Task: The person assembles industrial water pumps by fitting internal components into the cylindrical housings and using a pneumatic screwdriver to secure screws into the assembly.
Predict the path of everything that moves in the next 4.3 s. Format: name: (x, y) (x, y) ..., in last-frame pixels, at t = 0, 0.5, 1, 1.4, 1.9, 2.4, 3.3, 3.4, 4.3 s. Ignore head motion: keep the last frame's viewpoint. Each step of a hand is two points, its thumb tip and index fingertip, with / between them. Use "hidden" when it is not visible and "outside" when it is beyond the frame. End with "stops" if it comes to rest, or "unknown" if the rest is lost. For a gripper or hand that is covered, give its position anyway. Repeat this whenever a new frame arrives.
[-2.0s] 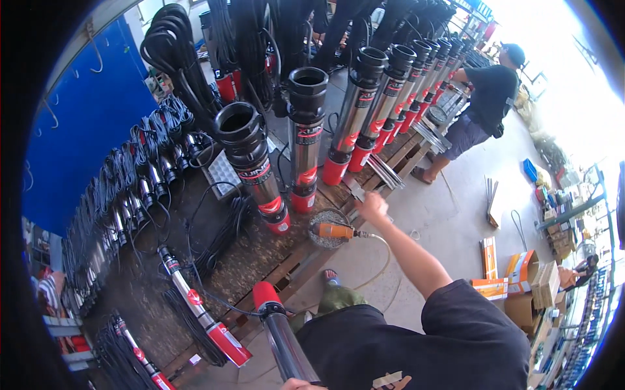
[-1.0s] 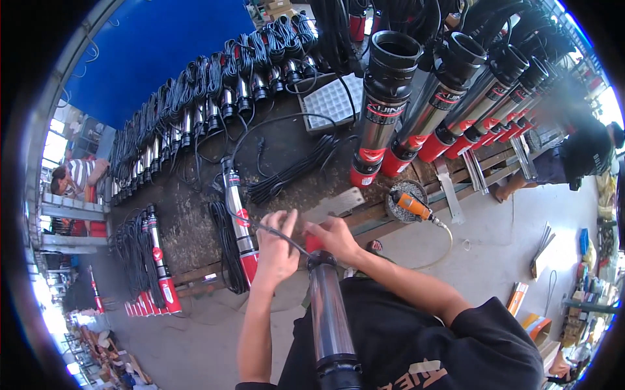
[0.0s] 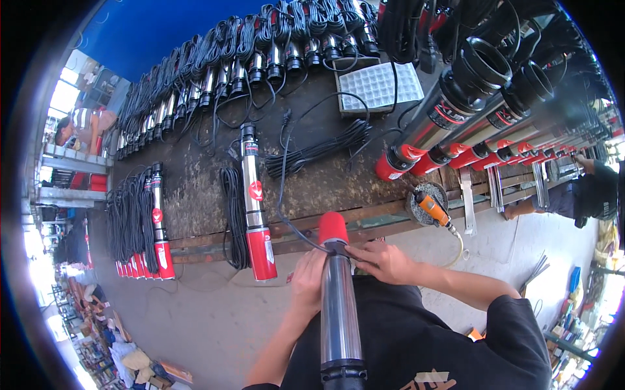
steel water pump with red base: (339, 307) (330, 305) (252, 225) (314, 182) (323, 187) (324, 187) (340, 188) (338, 189) (330, 190)
flat perforated metal strip: (338, 256) (334, 254) (329, 223) (326, 203) (331, 211) (329, 210) (343, 205) (345, 203) (334, 206)
left hand: (332, 272)/(326, 249) (331, 273)/(321, 251) (310, 237)/(306, 231) (312, 192)/(313, 202) (327, 209)/(319, 211) (347, 223)/(320, 209) (352, 208)/(327, 203) (356, 207)/(328, 201) (341, 210)/(329, 199)
right hand: (361, 266)/(350, 248) (357, 255)/(351, 246) (320, 243)/(301, 212) (317, 203)/(323, 195) (330, 208)/(329, 203) (330, 208)/(337, 201) (400, 201)/(402, 197) (419, 210)/(417, 204) (350, 208)/(349, 206)

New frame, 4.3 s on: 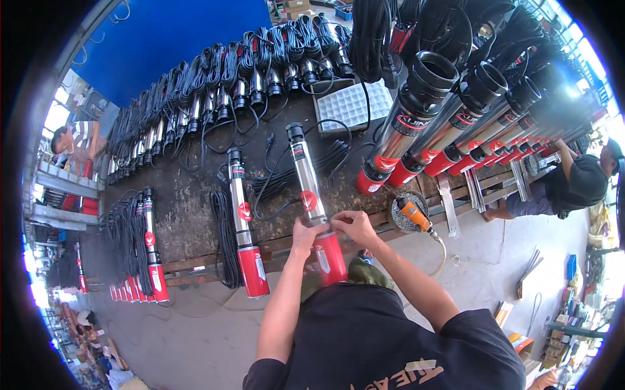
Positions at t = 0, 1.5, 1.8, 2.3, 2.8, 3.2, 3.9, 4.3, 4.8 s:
orange pneumatic screwdriver: (414, 214) (381, 214) (372, 210) (368, 209) (367, 212) (361, 210) (423, 261) (435, 278) (448, 249)
left hand: (326, 225)/(314, 216) (325, 227)/(313, 216) (327, 226)/(314, 216) (328, 226)/(313, 216) (328, 226)/(312, 216) (326, 226)/(309, 217) (388, 214)/(387, 202) (403, 210)/(399, 208) (398, 206)/(398, 207)
right hand: (335, 222)/(334, 221) (359, 209)/(368, 191) (350, 205)/(358, 199) (347, 205)/(354, 199) (345, 208)/(353, 202) (340, 208)/(348, 205) (412, 242)/(415, 241) (426, 260)/(432, 259) (436, 234)/(443, 231)

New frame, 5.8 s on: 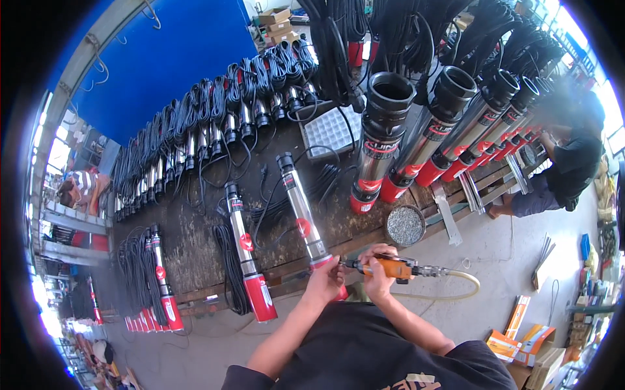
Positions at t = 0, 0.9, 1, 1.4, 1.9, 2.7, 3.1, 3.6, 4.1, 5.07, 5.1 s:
steel water pump with red base: (309, 230) (311, 229) (313, 228) (314, 235) (312, 228) (312, 228) (312, 228) (315, 224) (314, 229) (306, 216) (305, 214)
orange pneumatic screwdriver: (393, 268) (354, 245) (354, 243) (379, 246) (356, 239) (297, 172) (302, 158) (298, 153) (303, 163) (295, 158) (294, 155)
left hand: (334, 257)/(337, 262) (301, 244)/(305, 246) (305, 239)/(309, 243) (316, 248)/(316, 252) (307, 237)/(308, 237) (299, 181)/(303, 184) (300, 185)/(300, 180) (287, 191)/(293, 191) (297, 181)/(301, 183) (307, 204)/(312, 207) (314, 212)/(313, 212)
right hand: (369, 261)/(375, 253) (337, 241)/(341, 236) (336, 241)/(341, 237) (358, 239)/(360, 234) (337, 238)/(342, 225) (299, 173)/(299, 164) (302, 159)/(302, 152) (299, 154)/(297, 150) (304, 163)/(301, 153) (296, 159)/(294, 153) (295, 156)/(293, 150)

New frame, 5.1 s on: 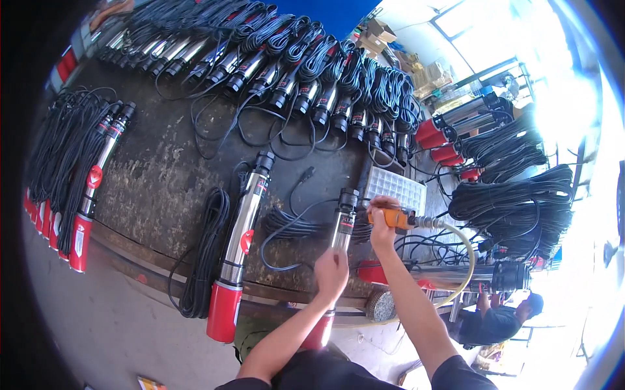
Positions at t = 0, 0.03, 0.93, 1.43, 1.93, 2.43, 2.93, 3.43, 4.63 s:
steel water pump with red base: (336, 261) (336, 259) (329, 273) (284, 268) (313, 302) (306, 290) stops
orange pneumatic screwdriver: (393, 218) (393, 215) (410, 266) (340, 304) (345, 300) stops
narrow steel cable guard: hidden hidden hidden hidden hidden hidden (426, 294) (425, 296) (375, 362)
left hand: (342, 249)/(341, 253) (343, 260)/(339, 259) (331, 296)/(307, 276) (292, 291)/(271, 275) (306, 306)/(287, 284) (298, 300)/(274, 288) (286, 299)/(265, 282) (313, 311)/(304, 297) (374, 346)/(373, 337)
right hand: (375, 209)/(379, 203) (376, 206)/(380, 200) (400, 246)/(400, 234) (344, 293)/(326, 287) (340, 302)/(337, 276) (301, 362)/(295, 344) (418, 304)/(420, 304) (416, 311)/(419, 312) (390, 332)/(386, 327)

